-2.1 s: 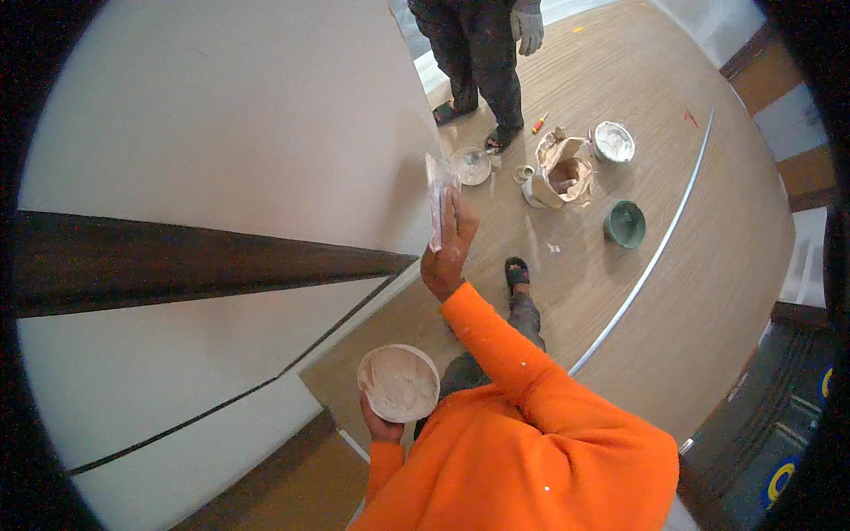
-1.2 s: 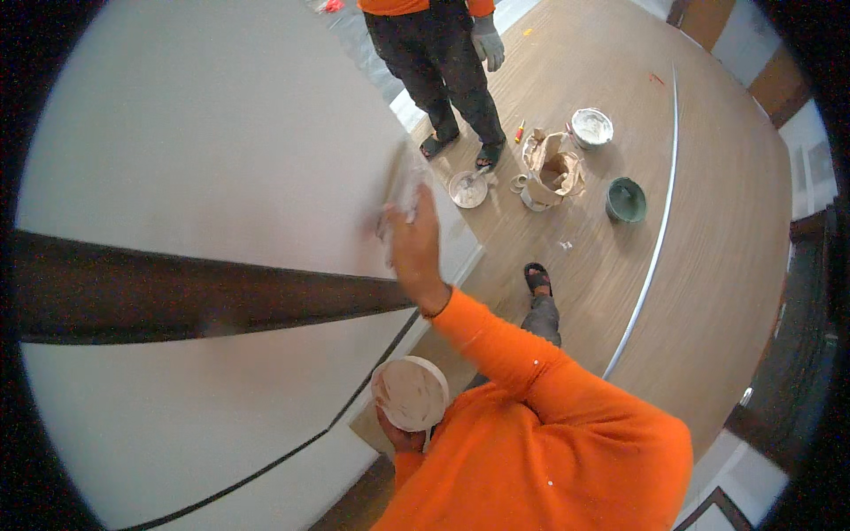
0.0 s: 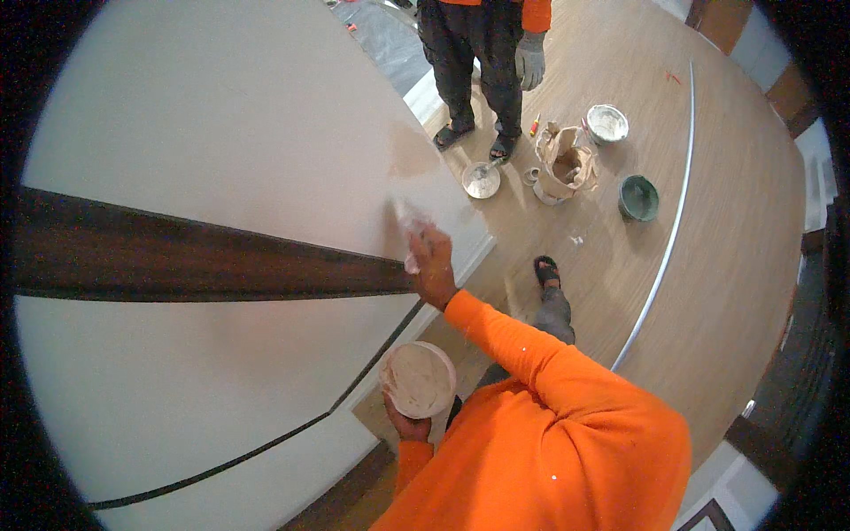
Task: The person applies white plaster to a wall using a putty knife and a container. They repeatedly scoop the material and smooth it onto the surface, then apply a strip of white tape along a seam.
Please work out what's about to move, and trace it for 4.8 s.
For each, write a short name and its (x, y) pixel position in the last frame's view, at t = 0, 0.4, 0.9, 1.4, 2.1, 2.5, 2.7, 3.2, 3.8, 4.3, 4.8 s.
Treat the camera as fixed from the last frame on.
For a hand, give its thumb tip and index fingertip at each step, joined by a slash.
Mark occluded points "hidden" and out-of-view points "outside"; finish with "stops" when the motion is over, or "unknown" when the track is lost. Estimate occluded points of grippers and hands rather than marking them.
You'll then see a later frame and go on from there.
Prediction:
red plaster-covered putty scraper: (413, 230) (404, 219) (448, 222) (422, 185) (417, 177) (433, 193) (412, 192) (413, 202) (421, 184) (426, 183) (431, 195)
right hand: (410, 256)/(407, 222) (402, 244)/(394, 220) (436, 235)/(446, 211) (426, 182)/(423, 170) (405, 207)/(408, 177) (421, 222)/(426, 192) (403, 220)/(403, 190) (412, 229)/(407, 200) (401, 209)/(428, 167) (416, 214)/(420, 186) (425, 217)/(423, 195)

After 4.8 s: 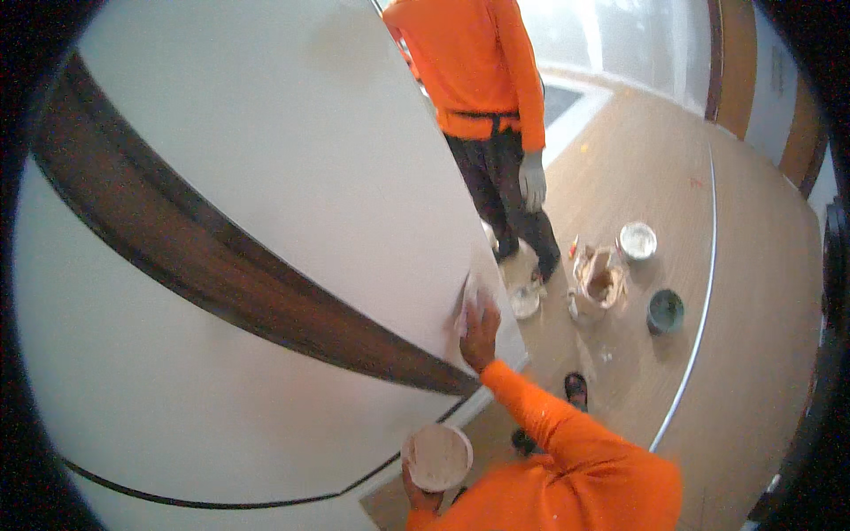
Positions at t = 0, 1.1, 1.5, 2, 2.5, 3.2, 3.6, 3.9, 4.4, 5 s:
round plastic bowl of plaster: hidden hidden hidden (586, 404) (698, 321) (688, 221) (679, 186) (659, 140) (603, 92) (549, 81)
red plaster-covered putty scraper: (474, 300) (345, 47) (475, 242) (707, 273) (780, 288) (742, 50) (706, 88) (698, 107) (621, 66) (557, 52)
right hand: (467, 320)/(468, 298) (389, 87)/(331, 69) (506, 276)/(471, 274) (724, 467)/(721, 462) (784, 295)/(779, 284) (756, 72)/(738, 57) (720, 90)/(710, 87) (697, 103)/(692, 106) (613, 60)/(607, 63) (546, 49)/(542, 52)

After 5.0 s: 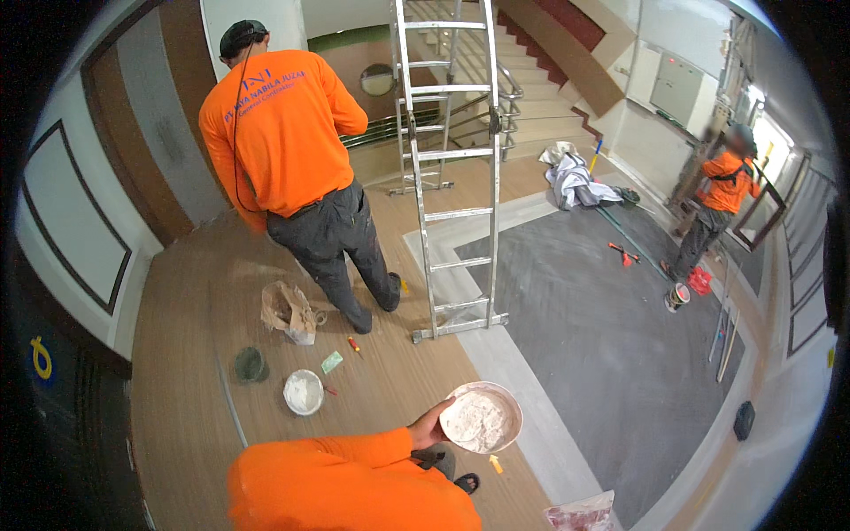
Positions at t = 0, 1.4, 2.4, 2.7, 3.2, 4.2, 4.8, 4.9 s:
round plastic bowl of plaster: (481, 417) (576, 209) (516, 132) (496, 121) (466, 106) (422, 115) (392, 117) (398, 119)
red plaster-covered putty scraper: (580, 514) (637, 198) (561, 129) (526, 106) (490, 91) (413, 101) (365, 111) (358, 113)
left hand: (453, 398)/(467, 405) (563, 208)/(565, 213) (508, 131)/(510, 137) (490, 120)/(491, 125) (461, 105)/(460, 109) (424, 112)/(421, 119) (401, 115)/(396, 123) (409, 116)/(404, 125)
right hand: (604, 488)/(610, 477) (645, 197)/(641, 197) (563, 126)/(560, 128) (531, 104)/(528, 105) (494, 89)/(491, 89) (416, 98)/(412, 101) (367, 106)/(365, 109) (361, 109)/(362, 111)

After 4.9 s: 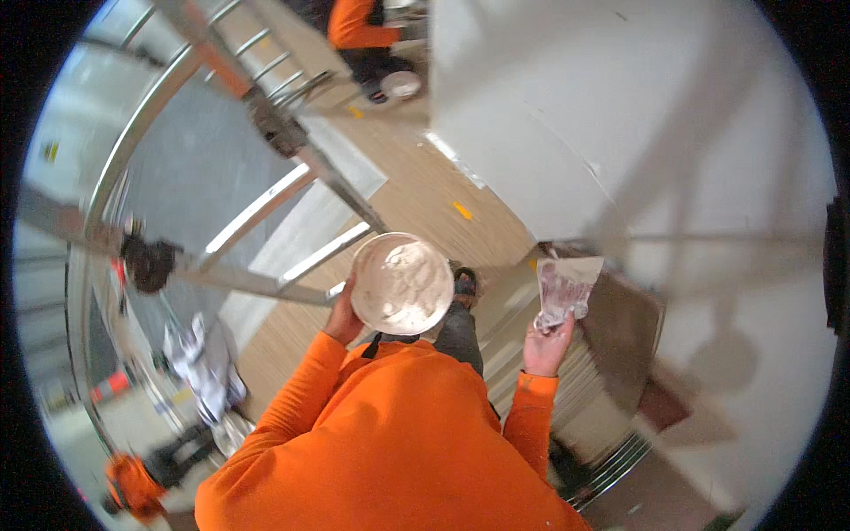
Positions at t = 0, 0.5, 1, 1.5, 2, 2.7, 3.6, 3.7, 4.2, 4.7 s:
round plastic bowl of plaster: (401, 284) (342, 346) (357, 350) (368, 356) (362, 359) (376, 363) (363, 360) (363, 360) (360, 354) (367, 331)
red plaster-covered putty scraper: (566, 289) (375, 98) (350, 101) (316, 95) (338, 90) (346, 92) (425, 87) (427, 87) (432, 86) (457, 98)
aluminium folding ladder: (206, 192) (206, 192) (237, 196) (216, 190) (240, 177) (251, 176) (289, 130) stops
left hand: (349, 273)/(372, 265) (320, 377)/(330, 356) (347, 385)/(353, 365) (357, 391)/(364, 372) (348, 390)/(355, 373) (360, 391)/(367, 375) (344, 386)/(350, 369) (343, 386)/(350, 369) (342, 383)/(350, 365) (363, 366)/(365, 348)
right hand: (568, 314)/(560, 308) (373, 126)/(359, 133) (319, 118)/(318, 126) (313, 119)/(318, 124) (330, 111)/(337, 114) (330, 118)/(345, 114) (412, 101)/(408, 108) (413, 101)/(408, 108) (409, 100)/(409, 98) (347, 140)/(350, 139)

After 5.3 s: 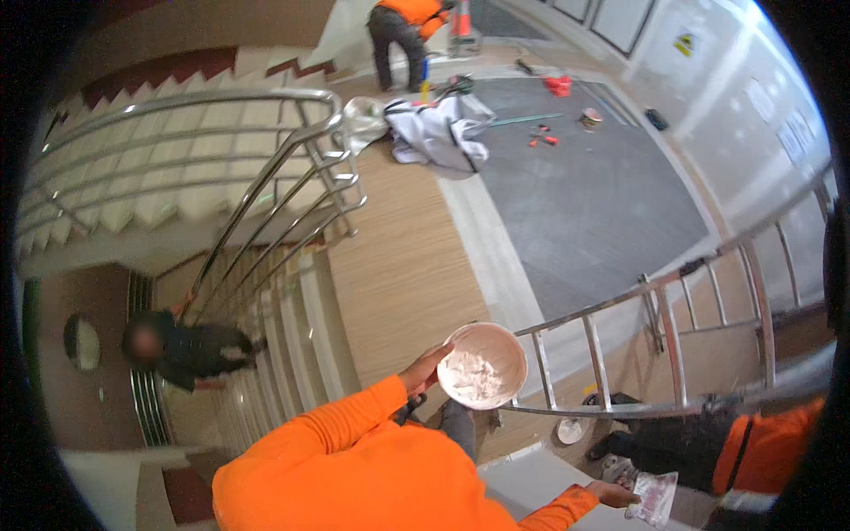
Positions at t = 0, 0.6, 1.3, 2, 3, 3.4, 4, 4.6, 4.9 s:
round plastic bowl of plaster: (482, 365) (495, 408) (525, 419) (535, 435) (529, 434) (518, 417) (506, 435) (498, 440) (515, 443)
red plaster-covered putty scraper: (652, 498) (590, 486) (598, 498) (537, 473) (516, 479) (552, 498) (507, 453) (494, 478) (522, 495)
left hand: (452, 346)/(464, 350) (471, 384)/(481, 390) (491, 401)/(503, 403) (499, 420)/(511, 413) (491, 409)/(507, 408) (490, 396)/(499, 391) (501, 414)/(496, 416) (492, 421)/(484, 425) (507, 415)/(506, 421)
right hand: (641, 492)/(631, 481) (576, 507)/(563, 503) (575, 511)/(592, 505) (520, 495)/(539, 481) (494, 497)/(513, 488) (538, 514)/(558, 503) (509, 464)/(509, 464) (514, 473)/(504, 457) (538, 503)/(545, 481)

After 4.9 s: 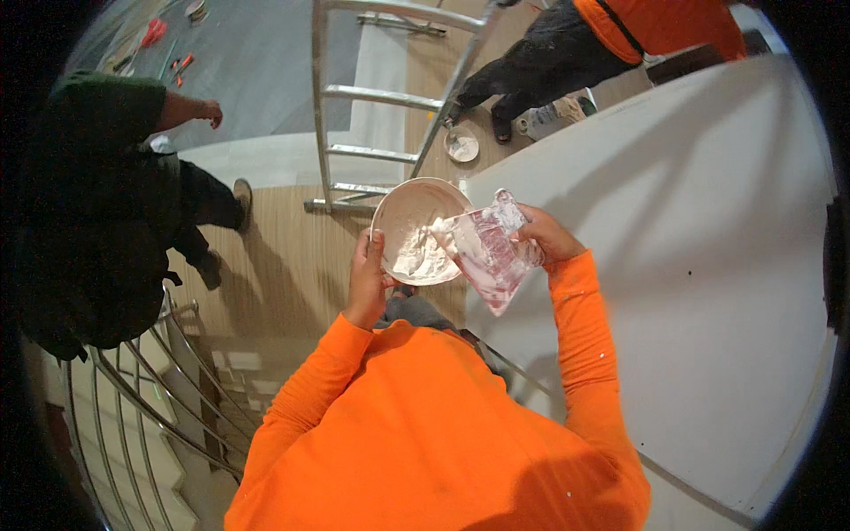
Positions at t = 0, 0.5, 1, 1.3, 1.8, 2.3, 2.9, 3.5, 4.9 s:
round plastic bowl of plaster: (421, 231) (462, 194) (418, 174) (408, 150) (393, 140) (378, 130) hidden hidden (429, 204)
red plaster-covered putty scraper: (491, 248) (513, 254) (446, 270) (410, 262) (439, 271) (458, 247) (449, 241) (452, 255) (446, 245)
left hand: (378, 233)/(391, 231) (427, 176)/(455, 182) (410, 127)/(422, 146) (406, 109)/(415, 131) unknown
right hand: (511, 235)/(487, 215) (525, 280)/(526, 243) (438, 288)/(448, 277) (400, 273)/(408, 270) (429, 268)/(433, 271) (454, 238)/(455, 253) (448, 240)/(450, 249) (448, 250)/(451, 260) (426, 260)/(451, 254)

